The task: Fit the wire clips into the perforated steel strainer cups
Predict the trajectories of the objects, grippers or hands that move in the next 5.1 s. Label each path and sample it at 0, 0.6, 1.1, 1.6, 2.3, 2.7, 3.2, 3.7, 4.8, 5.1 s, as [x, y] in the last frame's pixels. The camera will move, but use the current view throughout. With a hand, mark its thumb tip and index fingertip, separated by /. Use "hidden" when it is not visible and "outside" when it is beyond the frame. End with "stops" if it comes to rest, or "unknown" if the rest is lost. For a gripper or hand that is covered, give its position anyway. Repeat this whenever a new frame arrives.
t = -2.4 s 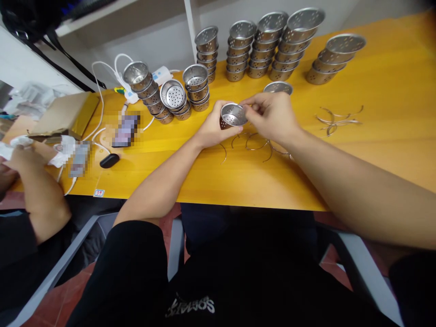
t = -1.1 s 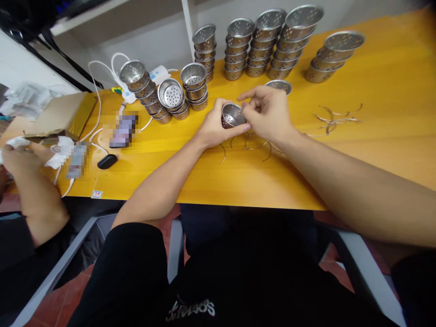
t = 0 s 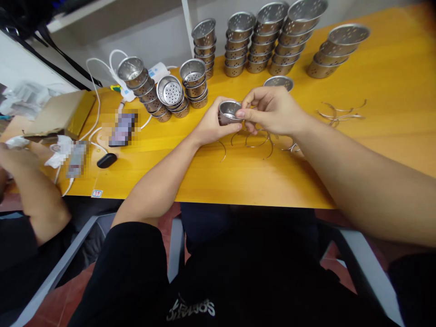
perforated steel strainer cup: [230, 113] [226, 110] [226, 110] [235, 99] [227, 86] stops
perforated steel strainer cup: [279, 84] [279, 84] [279, 84] [279, 84] [279, 84] [279, 84] [279, 84] [270, 89] [266, 85] [252, 83]
left hand: [241, 129]/[234, 106] [237, 124]/[228, 98] [236, 122]/[226, 95] [237, 115]/[225, 90] [230, 119]/[232, 112] [231, 121]/[233, 115] [231, 123]/[232, 119] [231, 121]/[232, 117] [227, 120]/[231, 109] [232, 118]/[230, 96]
right hand: [234, 117]/[243, 114] [233, 111]/[234, 100] [229, 129]/[227, 118] [233, 116]/[238, 110] [253, 93]/[248, 88] [251, 95]/[241, 88] [231, 96]/[226, 93] [276, 83]/[271, 73] [267, 102]/[267, 96] [251, 106]/[247, 98]

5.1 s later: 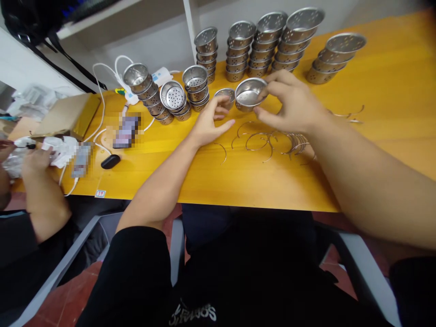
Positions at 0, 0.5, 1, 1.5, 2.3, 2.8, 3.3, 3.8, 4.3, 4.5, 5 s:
perforated steel strainer cup: [250, 94] [231, 106] [232, 109] [231, 107] [228, 108] [231, 109] [238, 114] [240, 114] [241, 116] [233, 113] [235, 116]
curved wire clip: hidden hidden hidden [283, 126] [267, 99] [257, 94] [245, 105] [245, 106] [244, 108] [237, 113] [236, 120]
left hand: [232, 122]/[231, 100] [237, 123]/[229, 93] [236, 128]/[230, 99] [234, 127]/[227, 95] [235, 128]/[226, 96] [236, 120]/[228, 93] [244, 130]/[236, 98] [247, 134]/[237, 97] [246, 134]/[239, 101] [241, 127]/[238, 106] [243, 131]/[238, 106]
right hand: [251, 110]/[248, 103] [261, 119]/[263, 103] [295, 132]/[294, 133] [297, 124]/[292, 128] [268, 101]/[259, 99] [247, 99]/[255, 102] [235, 110]/[238, 108] [236, 109]/[238, 108] [235, 106]/[237, 108] [235, 114]/[240, 114] [242, 122]/[247, 117]

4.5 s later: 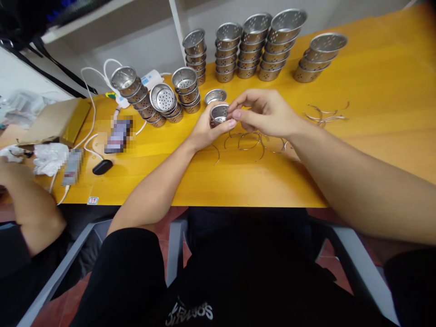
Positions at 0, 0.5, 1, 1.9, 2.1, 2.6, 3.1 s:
perforated steel strainer cup: [215, 96] [215, 96] [215, 96] [215, 96] [215, 96] [215, 103] [220, 112]
perforated steel strainer cup: [220, 114] [224, 117] [223, 116] [221, 115] [225, 108] [247, 85] [229, 102]
left hand: [232, 128]/[229, 107] [234, 132]/[228, 107] [234, 130]/[228, 103] [232, 124]/[223, 99] [231, 123]/[221, 94] [221, 128]/[220, 106] [226, 122]/[218, 99]
right hand: [224, 115]/[230, 115] [231, 124]/[237, 118] [228, 123]/[230, 108] [224, 131]/[219, 124] [225, 126]/[227, 118] [239, 101]/[248, 96] [225, 117]/[230, 107]

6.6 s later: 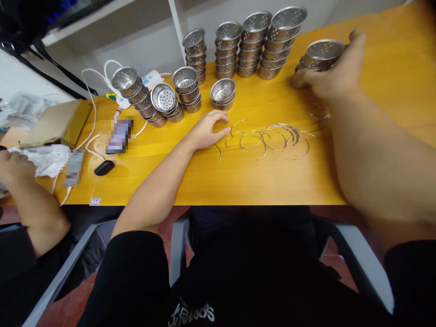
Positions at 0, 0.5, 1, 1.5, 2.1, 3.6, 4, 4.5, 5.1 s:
perforated steel strainer cup: [327, 50] [323, 53] [327, 47] [264, 76] [238, 108] [280, 83] stops
perforated steel strainer cup: [312, 64] [310, 66] [314, 62] [253, 93] [228, 118] [223, 115] [223, 114] [221, 109] [222, 110]
perforated steel strainer cup: [303, 77] [301, 80] [314, 71] stops
curved wire clip: hidden hidden hidden hidden hidden [280, 127] [271, 128] [277, 99] [250, 100]
left hand: [225, 131]/[229, 123] [224, 131]/[228, 123] [225, 132]/[228, 124] [231, 129]/[229, 100] [234, 132]/[232, 101] [231, 127]/[224, 101] [230, 125]/[223, 100] [228, 123]/[217, 94] [232, 123]/[221, 94]

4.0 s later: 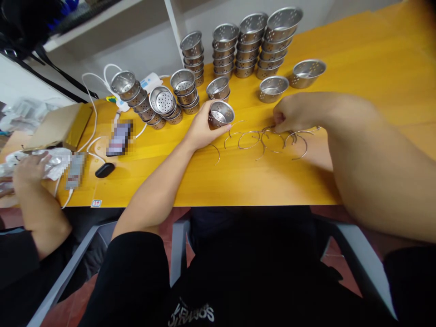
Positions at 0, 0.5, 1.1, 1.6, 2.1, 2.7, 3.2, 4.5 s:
perforated steel strainer cup: [221, 115] [217, 111] [219, 112] [226, 118] [227, 119] [223, 117] [222, 117] [249, 77]
curved wire clip: [270, 128] [275, 99] [247, 101] [234, 109] [235, 110] [227, 120] [224, 120] hidden
left hand: [229, 126]/[221, 101] [226, 124]/[215, 96] [231, 124]/[219, 95] [236, 136]/[225, 102] [238, 133]/[228, 104] [233, 133]/[227, 106] [234, 131]/[226, 105] [227, 118]/[220, 88]
right hand: [280, 132]/[284, 129] [265, 99]/[261, 100] [231, 103]/[243, 101] [222, 110]/[230, 110] [220, 110]/[229, 107] [231, 123]/[236, 115] [227, 125]/[233, 109] [245, 87]/[254, 87]

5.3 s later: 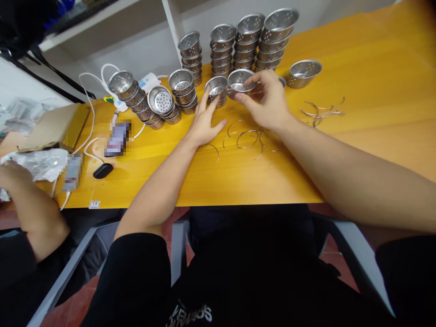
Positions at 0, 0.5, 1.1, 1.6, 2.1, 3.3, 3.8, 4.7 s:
perforated steel strainer cup: [281, 83] [281, 83] [281, 83] [281, 83] hidden [221, 111] [222, 113] [217, 108]
perforated steel strainer cup: [240, 84] [242, 71] [214, 81] [211, 83] [208, 82] stops
curved wire clip: hidden hidden hidden hidden hidden [246, 136] [241, 133] [245, 108]
left hand: [227, 121]/[222, 97] [225, 123]/[217, 98] [225, 125]/[220, 102] [220, 122]/[216, 105] [223, 121]/[220, 110] [226, 122]/[217, 90] [229, 123]/[220, 93] [223, 125]/[214, 95]
right hand: [234, 96]/[242, 89] [213, 113]/[221, 107] [213, 90]/[216, 80] [208, 92]/[208, 82] [231, 78]/[231, 62] [253, 144]/[253, 136] [253, 132]/[253, 134] [249, 111]/[243, 109]

